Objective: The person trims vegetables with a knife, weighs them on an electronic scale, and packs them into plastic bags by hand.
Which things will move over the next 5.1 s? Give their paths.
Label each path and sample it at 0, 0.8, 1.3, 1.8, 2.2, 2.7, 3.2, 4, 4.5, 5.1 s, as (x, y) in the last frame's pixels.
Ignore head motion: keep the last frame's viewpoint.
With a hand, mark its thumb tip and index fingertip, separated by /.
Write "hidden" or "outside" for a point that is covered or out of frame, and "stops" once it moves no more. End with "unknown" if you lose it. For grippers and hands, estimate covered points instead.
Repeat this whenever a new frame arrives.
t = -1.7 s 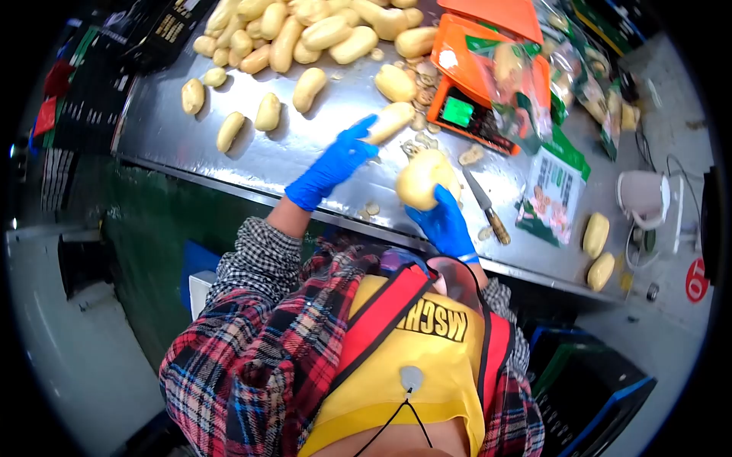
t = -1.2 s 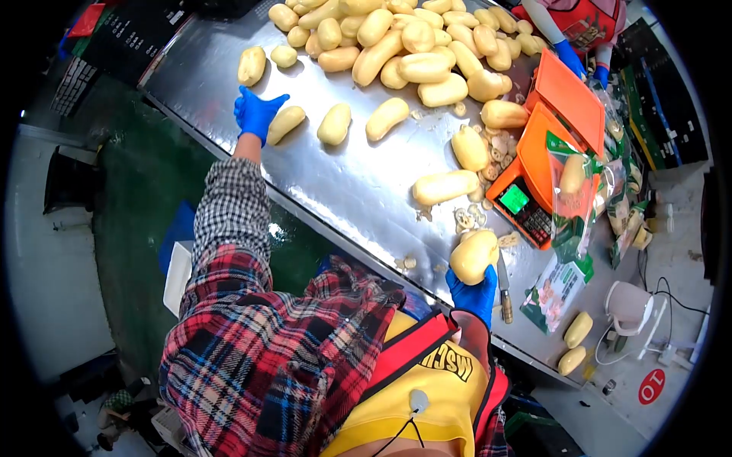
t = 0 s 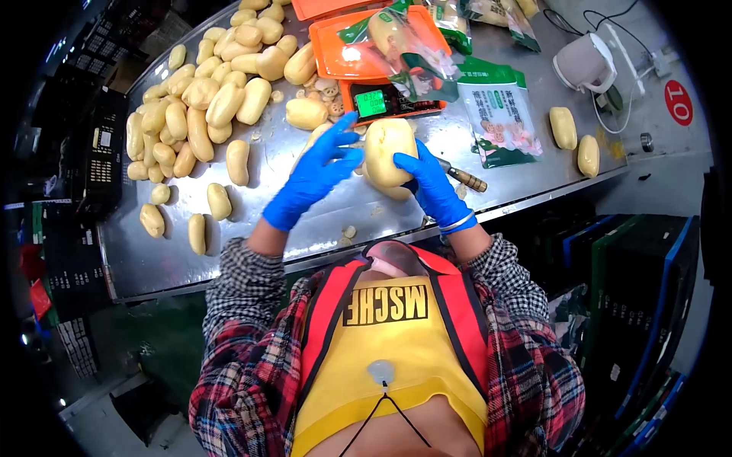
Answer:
plump peeled lotus root: (390, 151) (470, 159) (461, 160) (433, 91) (437, 81) hidden hidden (364, 45) (357, 42) (352, 45)
green and clear plastic bag: (403, 51) (403, 51) (403, 51) (403, 51) (426, 42) (400, 51) (401, 52) (395, 52) (389, 52) (371, 57)
left hand: (361, 161)/(351, 119) (435, 148)/(437, 140) (440, 154)/(422, 126) (358, 48)/(376, 72) (397, 23)/(397, 38) (379, 34)/(376, 59) (387, 60)/(388, 92) (365, 78)/(376, 103) (341, 40)/(336, 62) (337, 39)/(350, 73)
right hand: (397, 156)/(392, 136) (490, 150)/(469, 145) (480, 145)/(458, 138) (449, 84)/(431, 80) (450, 75)/(443, 69) (420, 76)/(418, 58) (425, 44)/(390, 48) (365, 62)/(385, 43) (362, 57)/(369, 32) (372, 64)/(365, 58)

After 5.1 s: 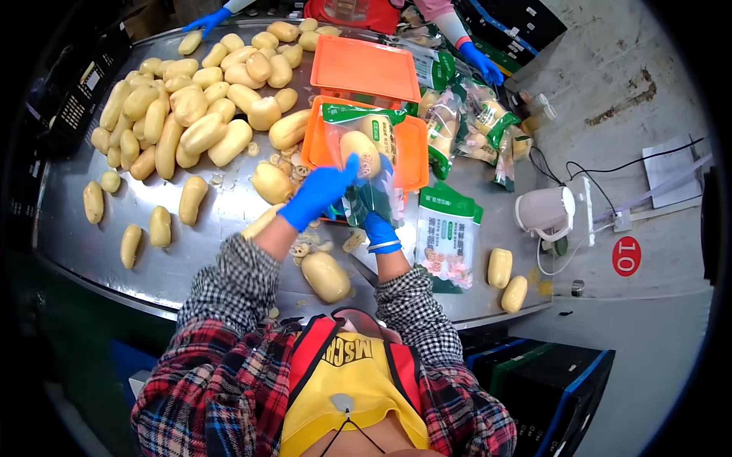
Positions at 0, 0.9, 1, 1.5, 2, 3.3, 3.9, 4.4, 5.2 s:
green and clear plastic bag: (363, 160) (400, 131) (436, 135) (473, 344) outside hidden hidden hidden hidden
oval peeled lotus root: (94, 202) (94, 202) (94, 202) (94, 202) (94, 202) (94, 202) (64, 214) (114, 245) (359, 222)
slim peeled lotus root: (130, 246) hidden hidden hidden hidden (123, 218) (141, 239) stops
left hand: (357, 158)/(351, 186) (412, 148)/(408, 157) (453, 157)/(450, 168) (498, 378)/(487, 379) (480, 376)/(467, 376) (134, 231)/(104, 218) (65, 217)/(43, 223) (96, 242)/(95, 237) (310, 188)/(317, 186)
right hand: (369, 182)/(362, 168) (408, 271)/(425, 258) (419, 293)/(447, 284) (482, 394)/(492, 389) outside (242, 238)/(231, 205) (275, 280)/(268, 250) (265, 278)/(259, 255) (393, 246)/(377, 217)

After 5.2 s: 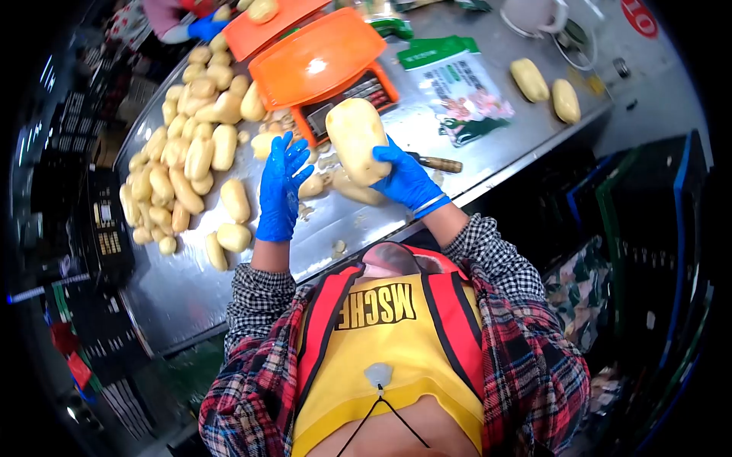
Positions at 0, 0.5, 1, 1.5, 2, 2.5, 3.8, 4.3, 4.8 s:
oval peeled lotus root: (358, 141) (494, 115) (552, 145) (512, 134) (490, 113) (371, 32) (317, 18) stops
green and clear plastic bag: (457, 89) (457, 89) (457, 89) (467, 72) (485, 50) (352, 25) (336, 33) (330, 45) (330, 45)
slightly curved peeled lotus root: (236, 200) (236, 200) (236, 200) (236, 200) (236, 200) (236, 200) (236, 200) (210, 206) (199, 211)
left hand: (277, 148)/(292, 138) (439, 117)/(435, 121) (463, 133)/(464, 128) (468, 98)/(466, 99) (498, 117)/(510, 111) (367, 81)/(358, 57) (217, 227)/(195, 222) (211, 218)/(180, 214) (173, 219)/(190, 199)
right hand: (373, 154)/(356, 132) (498, 144)/(495, 113) (550, 160)/(545, 139) (517, 155)/(508, 123) (478, 122)/(485, 104) (378, 62)/(373, 64) (357, 71)/(357, 65) (354, 175)/(341, 155) (345, 204)/(337, 191)

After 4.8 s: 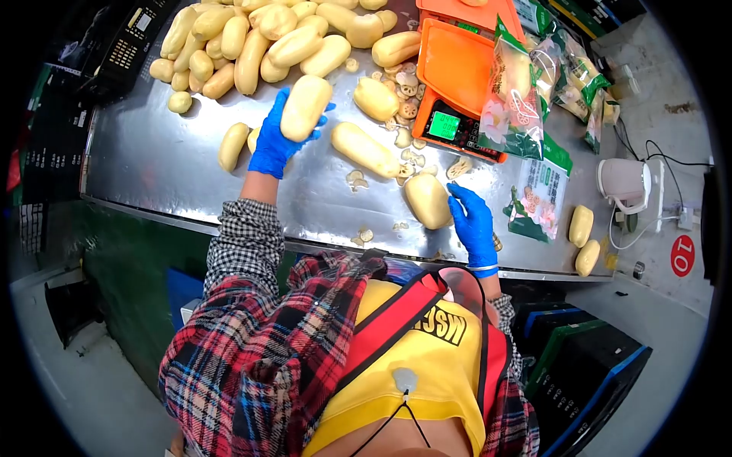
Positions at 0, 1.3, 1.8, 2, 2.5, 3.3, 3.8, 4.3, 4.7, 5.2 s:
slightly curved peeled lotus root: (305, 107) (428, 171) (467, 191) (503, 194) (484, 195) stops
slim peeled lotus root: (233, 146) (233, 146) (233, 146) (233, 146) (233, 146) (261, 108) (253, 108) stops
short peeled lotus root: (255, 141) (255, 141) (255, 141) (255, 141) (255, 141) (287, 127) stops
small peeled lotus root: (180, 102) (180, 102) (180, 102) (180, 102) (180, 102) (180, 102) (160, 107) (190, 122) (241, 127) (233, 143)
stubby peeled lotus root: (376, 98) (376, 98) (376, 98) (376, 98) (376, 98) (372, 98) (360, 118) (357, 133) (354, 147) (350, 153)
left hand: (293, 92)/(318, 92) (435, 183)/(419, 128) (396, 145)/(389, 137) (332, 145)/(322, 154) (238, 165)/(197, 149) (284, 124)/(245, 102) (169, 99)/(138, 98) (192, 120)/(180, 100) (250, 134)/(233, 100) (184, 87)/(158, 88)
right hand: (452, 199)/(453, 187) (435, 208)/(442, 157) (475, 217)/(485, 182) (509, 208)/(513, 191) (497, 207)/(504, 198) (362, 115)/(374, 73) (351, 131)/(349, 87) (358, 143)/(355, 106) (362, 156)/(353, 121) (347, 169)/(343, 127)

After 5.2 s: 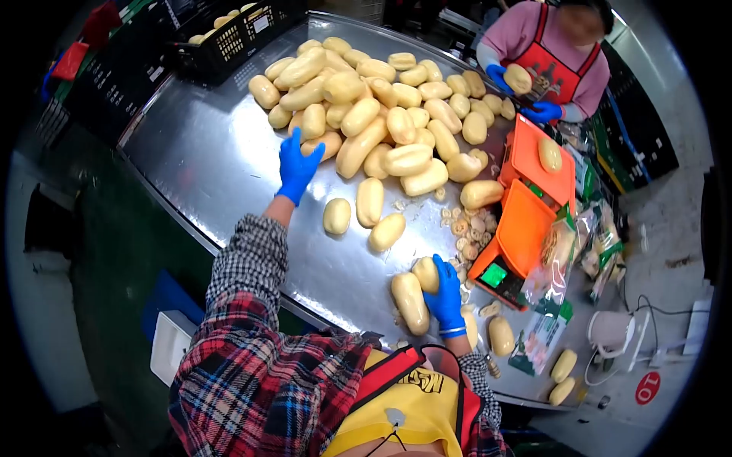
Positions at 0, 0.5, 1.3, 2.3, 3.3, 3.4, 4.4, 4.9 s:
green and clear plastic bag: (552, 263) (552, 263) (552, 263) (554, 257) (532, 243) (531, 245) (578, 430) outside
oblong peeled lotus root: (360, 117) (360, 117) (360, 112) (519, 313) (520, 228) (520, 221) hidden hidden
small oval peeled lotus root: (313, 120) (310, 133) (331, 190) stops
left hand: (327, 149)/(302, 130) (304, 122)/(312, 124) (387, 121)/(383, 123) (540, 301)/(565, 283) (516, 293)/(515, 291) (520, 294)/(520, 291) (598, 448)/(610, 439) (561, 387)/(559, 381)
right hand: (423, 287)/(437, 257) (423, 286)/(437, 255) (437, 290)/(459, 262) (542, 351)/(544, 335) (525, 271)/(542, 256) (522, 261)/(535, 244) outside outside

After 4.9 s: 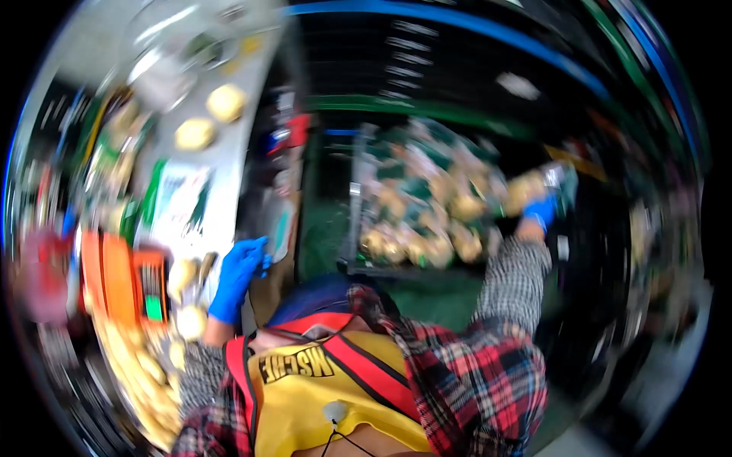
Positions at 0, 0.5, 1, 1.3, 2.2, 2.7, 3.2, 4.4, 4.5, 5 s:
long peeled lotus root: (131, 348) (131, 348) (131, 348) (156, 393) (122, 301) (123, 265) (121, 266) (122, 267) (121, 262) (75, 299)
left hand: (262, 251)/(265, 243) (183, 313)/(181, 306) (154, 400)/(153, 409) (149, 394)/(151, 398) (125, 304)/(112, 295) (126, 262)/(105, 260) (98, 305)/(99, 316) (112, 263)/(108, 269) (123, 262)/(111, 261) (82, 290)/(72, 281)
right hand: (537, 183)/(545, 183) (399, 120)/(404, 97) (146, 293)/(139, 290) (154, 334)/(147, 333) (148, 294)/(152, 305) (178, 268)/(178, 272) (180, 308)/(180, 306) (190, 308)/(188, 304) (191, 310)/(188, 305) (145, 246)/(141, 257)

